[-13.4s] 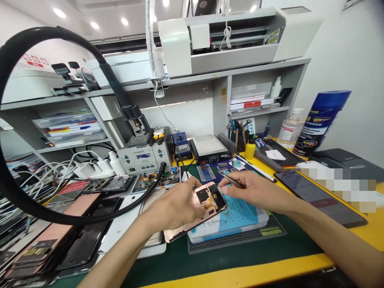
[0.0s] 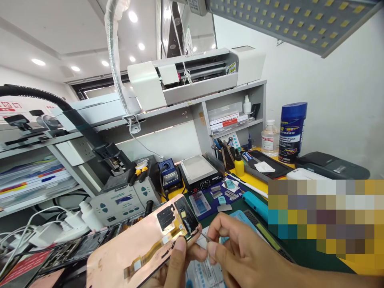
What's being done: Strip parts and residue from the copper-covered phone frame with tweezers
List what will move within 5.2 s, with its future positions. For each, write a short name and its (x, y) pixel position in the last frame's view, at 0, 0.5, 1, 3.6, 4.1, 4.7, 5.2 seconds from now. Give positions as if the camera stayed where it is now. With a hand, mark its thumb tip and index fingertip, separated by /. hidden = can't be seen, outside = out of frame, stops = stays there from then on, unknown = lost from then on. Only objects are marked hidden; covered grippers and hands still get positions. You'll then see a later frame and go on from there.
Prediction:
copper-covered phone frame: hidden hidden (137, 251) hidden hidden (212, 279) (187, 280)
metal tweezers: (207, 238) (208, 238) (206, 240) (214, 231) (221, 224) (207, 229) (199, 231)
right hand: (202, 244)/(210, 243) (207, 233)/(213, 258) (204, 236)/(210, 257) (208, 223)/(211, 238) (210, 215)/(209, 223) (212, 233)/(216, 237) (202, 238)/(208, 245)

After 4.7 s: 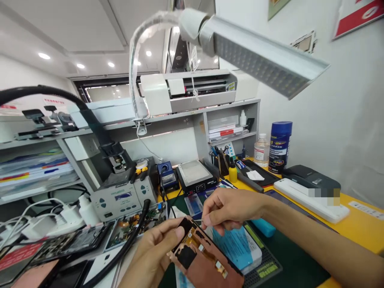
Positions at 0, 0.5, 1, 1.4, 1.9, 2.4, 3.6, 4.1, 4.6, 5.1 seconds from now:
copper-covered phone frame: (204, 260) (183, 261) (179, 264) (181, 264) (183, 263) (183, 262) (183, 261) (182, 261) (181, 260) (181, 258)
metal tweezers: (202, 222) (195, 223) (200, 232) (201, 232) (210, 231) (211, 230) (211, 231) (210, 231) (206, 230) (197, 230)
left hand: (186, 223)/(189, 216) (185, 219)/(190, 217) (187, 221)/(189, 232) (189, 226)/(180, 249) (190, 226)/(178, 250) (187, 225)/(167, 249) (189, 226)/(180, 250) (187, 226)/(175, 252) (187, 223)/(170, 249) (187, 223)/(173, 253)
right hand: (206, 224)/(209, 229) (197, 228)/(201, 236) (203, 238)/(209, 240) (202, 241)/(207, 240) (200, 233)/(209, 244) (204, 232)/(205, 239) (204, 233)/(211, 244) (205, 233)/(207, 236) (205, 233)/(198, 233) (212, 230)/(201, 233)

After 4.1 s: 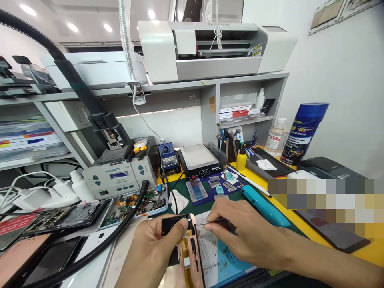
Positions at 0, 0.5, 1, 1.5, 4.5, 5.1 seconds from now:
metal tweezers: (218, 223) (214, 222) (203, 222) (203, 220) (208, 234) (220, 226)
right hand: (211, 225)/(214, 229) (212, 226)/(204, 226) (222, 224)/(207, 226) (218, 221)/(207, 226) (212, 239)/(221, 246) (214, 229)/(213, 240)

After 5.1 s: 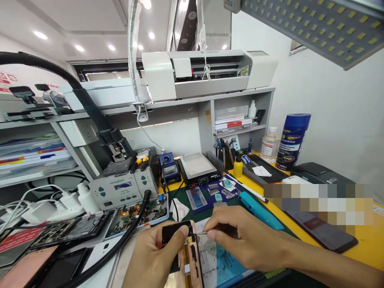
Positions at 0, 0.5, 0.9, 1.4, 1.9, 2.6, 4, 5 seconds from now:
metal tweezers: (217, 230) (219, 231) (218, 235) (218, 234) (211, 234) (211, 236) (209, 234) (215, 233)
left hand: (192, 224)/(182, 249) (192, 223)/(181, 249) (192, 224)/(180, 249) (188, 223)/(175, 248) (187, 221)/(174, 247) (188, 222)/(174, 246) (191, 223)/(182, 242) (194, 225)/(187, 247)
right hand: (211, 232)/(211, 243) (212, 236)/(210, 238) (210, 238)/(217, 251) (212, 236)/(212, 243) (213, 236)/(207, 240) (214, 239)/(205, 242) (212, 236)/(209, 245) (212, 235)/(210, 242)

